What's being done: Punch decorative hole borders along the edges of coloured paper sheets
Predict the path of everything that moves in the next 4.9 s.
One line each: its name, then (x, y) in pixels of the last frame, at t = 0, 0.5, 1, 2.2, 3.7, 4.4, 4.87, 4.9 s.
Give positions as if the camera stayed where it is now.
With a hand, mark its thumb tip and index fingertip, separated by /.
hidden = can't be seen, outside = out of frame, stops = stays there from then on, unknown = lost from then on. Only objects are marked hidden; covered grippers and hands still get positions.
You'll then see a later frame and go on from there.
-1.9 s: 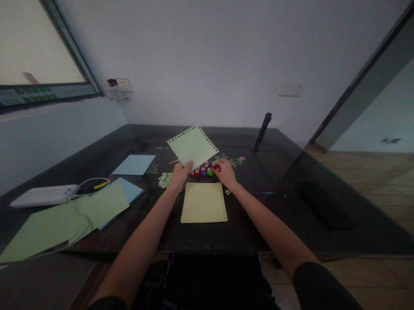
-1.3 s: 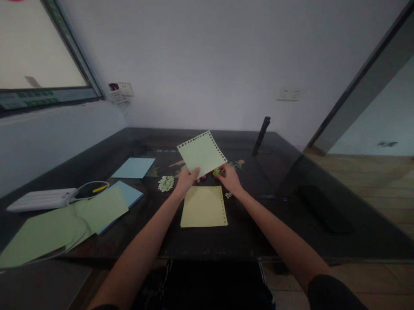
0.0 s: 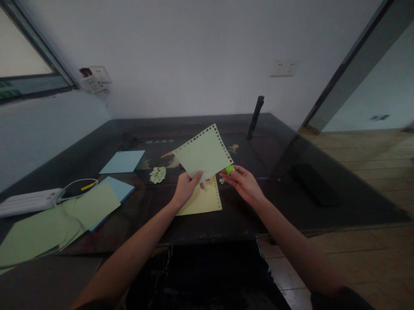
light green punched paper sheet: (204, 154) (204, 154) (209, 158) stops

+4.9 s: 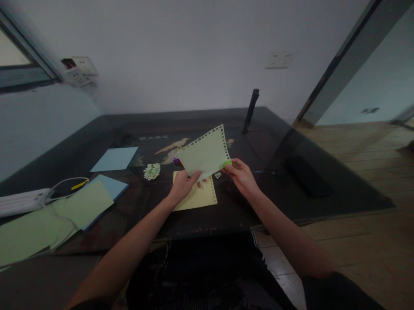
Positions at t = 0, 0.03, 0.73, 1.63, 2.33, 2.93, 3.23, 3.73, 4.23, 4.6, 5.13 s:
light green punched paper sheet: (206, 153) (206, 153) (204, 154) (197, 148) (197, 150) (191, 144) (187, 141) (187, 142) (190, 144) (193, 144) (210, 154)
green craft punch: (227, 164) (227, 164) (224, 165) (226, 166) (224, 168) (229, 164) (229, 162) (231, 148) stops
left hand: (201, 172)/(203, 181) (201, 172)/(203, 181) (199, 170)/(201, 180) (195, 167)/(196, 178) (195, 167)/(195, 179) (189, 164)/(190, 174) (190, 164)/(187, 169) (190, 163)/(186, 165) (191, 164)/(188, 165) (192, 165)/(189, 167) (200, 171)/(200, 170)
right hand: (226, 165)/(228, 163) (226, 165)/(228, 163) (224, 165)/(225, 165) (229, 159)/(223, 168) (225, 163)/(224, 170) (224, 169)/(226, 160) (226, 165)/(228, 158) (230, 149)/(231, 149) (227, 149)/(228, 148) (229, 143)/(228, 142) (227, 158)/(229, 158)

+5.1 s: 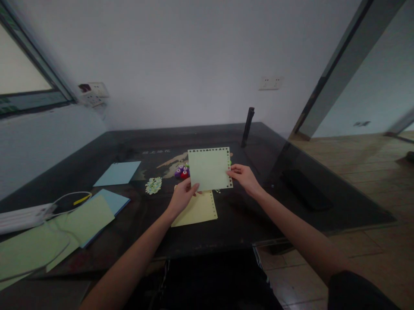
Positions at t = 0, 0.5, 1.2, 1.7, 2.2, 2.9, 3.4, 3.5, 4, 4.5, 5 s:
light green punched paper sheet: (210, 169) (234, 168) (249, 193) stops
yellow punched paper sheet: (196, 208) (196, 208) (196, 208) (196, 208) (196, 208) (196, 208) (196, 208) (196, 208) (196, 208) (196, 208) (189, 200)
left hand: (200, 185)/(200, 184) (217, 179)/(212, 167) (236, 206)/(239, 204) (236, 205)/(240, 198) (236, 203)/(240, 196) (192, 228)/(200, 215) (189, 217)/(196, 209) (190, 213)/(196, 204) (193, 188)/(195, 179) stops
right hand: (226, 172)/(228, 172) (250, 172)/(252, 167) (266, 194)/(263, 185) (265, 192)/(261, 187) (265, 190)/(261, 186) (218, 211)/(214, 200) (207, 215)/(202, 208) (205, 211)/(202, 202) (202, 187)/(202, 180) (204, 186)/(202, 179) (204, 186)/(204, 183)

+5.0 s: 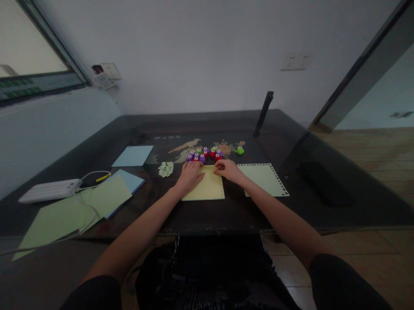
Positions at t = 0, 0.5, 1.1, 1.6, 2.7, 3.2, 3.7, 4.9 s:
yellow punched paper sheet: (205, 183) (205, 172) (211, 159) (216, 162) (220, 164) (221, 165) (224, 162) (250, 147)
left hand: (203, 174)/(204, 167) (196, 163)/(192, 152) (200, 165)/(201, 170) (201, 167)/(202, 171) (204, 169)/(205, 173) (207, 171)/(208, 175) (202, 164)/(202, 172) (195, 164)/(197, 156)
right hand: (215, 172)/(215, 169) (219, 162)/(220, 163) (227, 163)/(227, 167) (228, 169)/(230, 172) (227, 173)/(227, 173) (227, 174)/(226, 172) (230, 171)/(229, 170) (247, 161)/(246, 160)

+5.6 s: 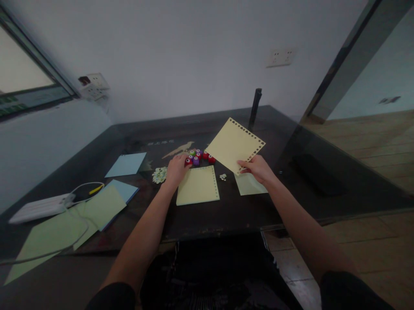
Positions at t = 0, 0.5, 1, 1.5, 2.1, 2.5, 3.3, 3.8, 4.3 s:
yellow punched paper sheet: (234, 146) (236, 143) (235, 142) (238, 138) (232, 141) (225, 146) stops
red craft punch: (188, 162) (200, 162) (210, 164) (222, 169) (225, 172) stops
left hand: (191, 165)/(189, 159) (206, 164)/(207, 159) (211, 163)/(213, 161) (224, 171)/(224, 167) (229, 174)/(227, 171) (230, 174)/(227, 175) (230, 174)/(227, 174) stops
right hand: (237, 162)/(237, 159) (237, 160)/(238, 156) (236, 161)/(237, 158) (236, 157)/(237, 157) (232, 160)/(235, 163) (229, 164)/(231, 165) (228, 164)/(232, 169) stops

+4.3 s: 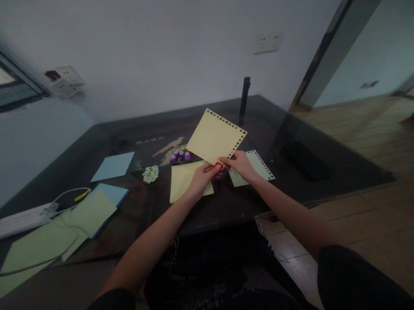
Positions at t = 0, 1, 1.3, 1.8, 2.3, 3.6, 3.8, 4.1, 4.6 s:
yellow punched paper sheet: (215, 138) (215, 138) (216, 137) (217, 136) (216, 136) (222, 135) (226, 132) (239, 123) (260, 124)
red craft punch: (219, 164) (218, 165) (218, 165) (217, 164) (215, 164) (215, 168) (214, 168) (213, 164) (221, 149)
left hand: (221, 167)/(221, 166) (222, 166)/(220, 166) (222, 166)/(221, 165) (222, 166)/(222, 166) (221, 166)/(222, 166) (217, 163)/(216, 162) (216, 163)/(217, 160) (220, 167)/(218, 158) (227, 152)/(226, 149)
right hand: (218, 158)/(222, 161) (218, 159)/(221, 162) (218, 159)/(221, 163) (217, 159)/(221, 163) (217, 160)/(220, 163) (221, 156)/(223, 160) (223, 153)/(227, 158) (232, 145)/(233, 149) (251, 142)/(253, 147)

